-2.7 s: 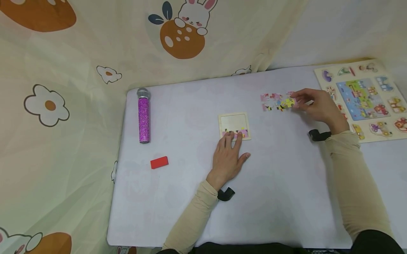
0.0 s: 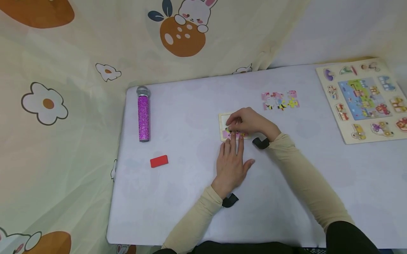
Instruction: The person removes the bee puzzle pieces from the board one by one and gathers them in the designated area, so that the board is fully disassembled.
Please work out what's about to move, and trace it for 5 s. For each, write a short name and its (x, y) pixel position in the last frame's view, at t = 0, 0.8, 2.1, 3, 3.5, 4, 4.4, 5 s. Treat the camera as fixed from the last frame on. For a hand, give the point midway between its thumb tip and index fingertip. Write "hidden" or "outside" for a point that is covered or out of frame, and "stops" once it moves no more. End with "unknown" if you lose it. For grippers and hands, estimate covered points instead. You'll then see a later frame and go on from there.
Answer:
pink corner puzzle piece with black mark: (226, 133) (227, 134) (252, 116) (273, 119) stops
right hand: (231, 128) (229, 130) (253, 111) (277, 119) (276, 118) (275, 117) (260, 118) (238, 132)

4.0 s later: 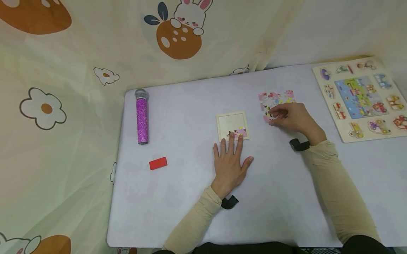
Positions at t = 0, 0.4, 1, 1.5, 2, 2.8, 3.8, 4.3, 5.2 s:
pink edge puzzle piece with bee legs: (234, 134) (234, 134) (232, 134) (232, 135) (231, 134) (254, 118) (285, 114) (284, 117) (281, 117)
right hand: (273, 118) (257, 118) (236, 133) (236, 135) (235, 132) (260, 115) (289, 114) (286, 116) (286, 115)

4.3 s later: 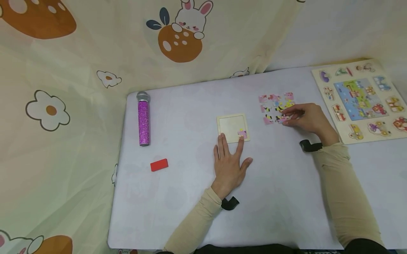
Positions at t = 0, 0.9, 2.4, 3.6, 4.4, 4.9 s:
pink corner puzzle piece with yellow spot: (242, 133) (242, 133) (242, 133) (265, 126) (297, 117) (298, 116)
right hand: (286, 117) (285, 117) (244, 135) (267, 126) (298, 116) (298, 115)

